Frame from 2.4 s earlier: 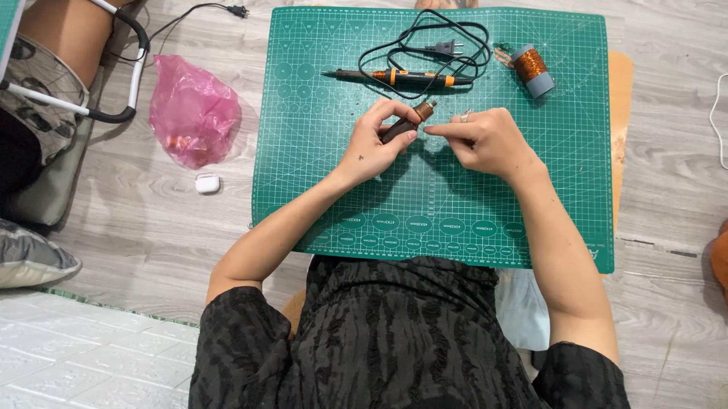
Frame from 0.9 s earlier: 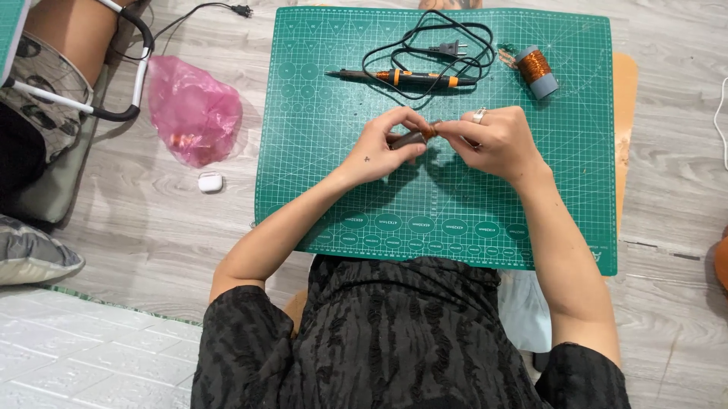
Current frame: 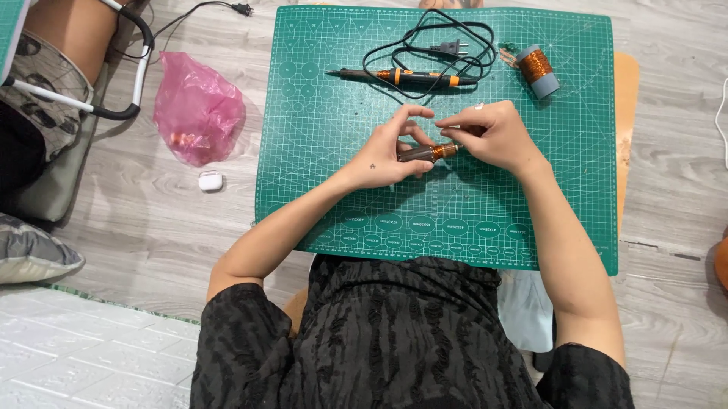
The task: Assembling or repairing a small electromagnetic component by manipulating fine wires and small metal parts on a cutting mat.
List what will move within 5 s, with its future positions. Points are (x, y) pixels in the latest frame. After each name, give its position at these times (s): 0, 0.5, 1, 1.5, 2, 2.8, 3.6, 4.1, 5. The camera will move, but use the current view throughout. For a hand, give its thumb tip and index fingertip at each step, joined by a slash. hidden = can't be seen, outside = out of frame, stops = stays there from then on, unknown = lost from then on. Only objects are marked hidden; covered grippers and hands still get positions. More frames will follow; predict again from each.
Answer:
dark cylindrical component with copper winding: (425, 153) (418, 150) (410, 131) (408, 117) (421, 159) (424, 172) (407, 125) (407, 125) (423, 154)
left hand: (427, 164)/(432, 113) (423, 161)/(436, 131) (421, 139)/(430, 125) (413, 121)/(414, 93) (422, 168)/(428, 128) (425, 182)/(437, 149) (412, 132)/(420, 123) (409, 126)/(419, 112) (424, 163)/(435, 129)
right hand: (447, 131)/(439, 126) (440, 123)/(443, 131) (439, 122)/(437, 131) (446, 121)/(431, 128) (444, 141)/(440, 142) (440, 124)/(446, 133) (443, 121)/(437, 124) (445, 127)/(432, 137) (450, 141)/(433, 140)

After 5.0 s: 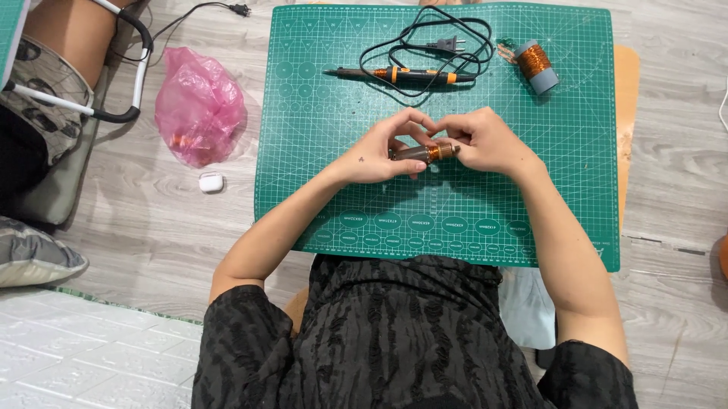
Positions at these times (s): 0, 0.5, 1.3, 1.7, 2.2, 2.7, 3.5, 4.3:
dark cylindrical component with copper winding: (422, 152) (425, 153) (424, 157) (422, 155) (412, 134) (413, 129) (427, 166) (419, 149)
left hand: (423, 162)/(434, 127) (423, 168)/(431, 151) (431, 162)/(442, 149) (431, 163)/(434, 146) (420, 138)/(419, 126) (422, 130)/(418, 119) (433, 173)/(433, 159) (429, 157)/(429, 141)
right hand: (449, 140)/(432, 138) (440, 129)/(436, 128) (439, 135)/(445, 136) (435, 134)/(447, 135) (434, 128)/(441, 135) (449, 126)/(436, 134) (444, 132)/(441, 137) (444, 116)/(445, 125)

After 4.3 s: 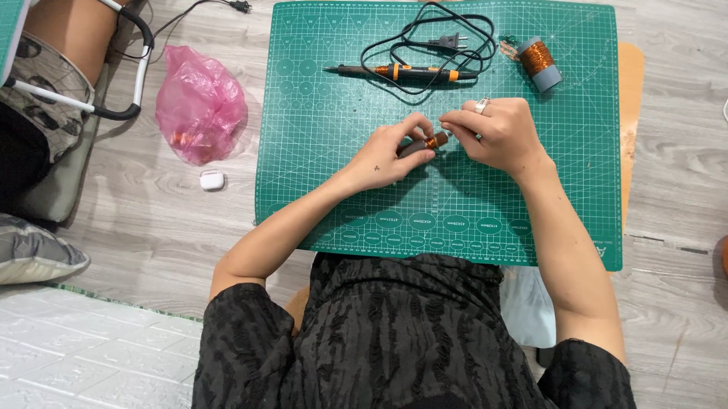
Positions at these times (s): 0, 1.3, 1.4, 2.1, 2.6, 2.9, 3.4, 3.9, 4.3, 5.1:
dark cylindrical component with copper winding: (421, 145) (416, 126) (421, 136) (428, 164) (425, 167) (415, 140) (415, 127) (415, 126) (420, 131) (419, 132)
left hand: (431, 154)/(431, 138) (425, 127)/(419, 108) (430, 140)/(427, 116) (432, 170)/(433, 128) (432, 175)/(436, 158) (427, 141)/(429, 133) (425, 129)/(429, 118) (418, 124)/(418, 110) (422, 125)/(421, 110) (424, 131)/(428, 130)
right hand: (446, 112)/(447, 121) (456, 129)/(437, 139) (463, 135)/(438, 144) (443, 137)/(441, 139) (442, 124)/(442, 131) (441, 124)/(443, 131) (446, 126)/(434, 138) stops

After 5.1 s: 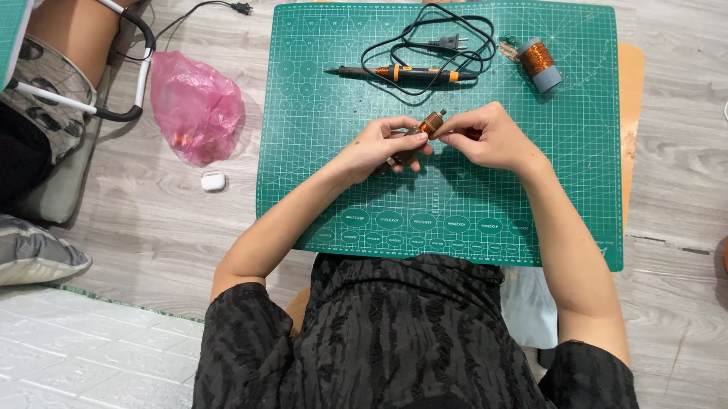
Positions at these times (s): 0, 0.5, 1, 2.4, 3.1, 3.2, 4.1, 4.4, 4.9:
dark cylindrical component with copper winding: (419, 135) (422, 140) (425, 157) (418, 134) (410, 126) (410, 127) (411, 130) stops
small copper wire coil: (472, 134) (470, 130) (468, 133) (466, 134) (446, 132) stops
left hand: (424, 134)/(428, 133) (431, 150)/(438, 133) (430, 171)/(432, 132) (425, 142)/(428, 125) (418, 132)/(417, 121) (418, 133)/(417, 122) (418, 135)/(417, 130) stops
right hand: (446, 134)/(437, 138) (448, 136)/(444, 138) (440, 126)/(444, 126) (442, 141)/(448, 150) (452, 114)/(446, 102) (445, 127)/(434, 126) outside/(467, 399) (428, 405)/(420, 400) outside

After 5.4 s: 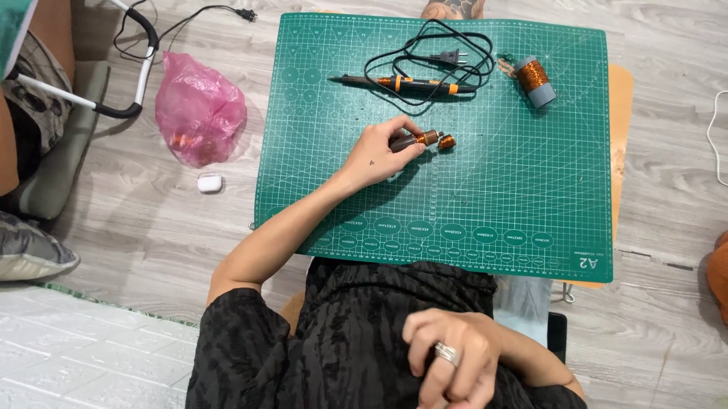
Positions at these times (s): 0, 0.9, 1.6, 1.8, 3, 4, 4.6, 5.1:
right hand: (440, 398)/(463, 385) (445, 406)/outside outside outside outside outside outside outside

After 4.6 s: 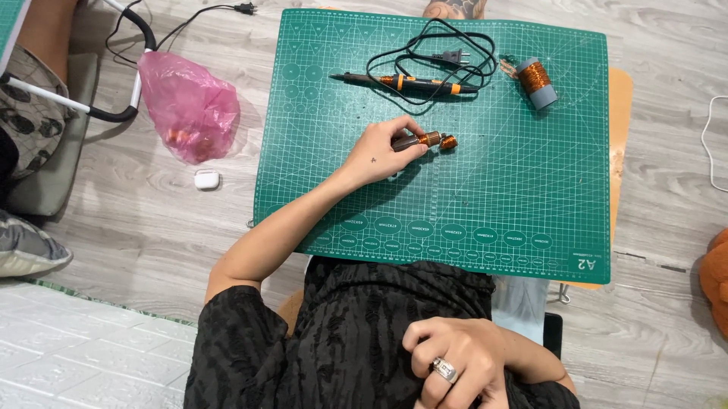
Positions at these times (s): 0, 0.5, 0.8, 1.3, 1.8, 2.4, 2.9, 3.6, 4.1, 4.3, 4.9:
dark cylindrical component with copper winding: (415, 141) (415, 141) (415, 142) (414, 141) (414, 140) (414, 142) (415, 136) (411, 126) (409, 124) stops
left hand: (422, 148)/(421, 142) (422, 148)/(421, 142) (421, 149)/(420, 142) (420, 148)/(418, 141) (421, 147)/(419, 142) (421, 149)/(419, 143) (422, 143)/(421, 137) (420, 134)/(418, 121) (420, 131)/(417, 117) (418, 127)/(413, 112) (416, 123)/(412, 111)
right hand: (464, 408)/(449, 407) outside/(452, 406) outside/(497, 398) outside/(508, 404) outside/(480, 401) (477, 404)/outside (506, 237)/(507, 214) (427, 147)/(436, 106) (435, 137)/(434, 104) (437, 131)/(427, 127) (435, 136)/(419, 132)

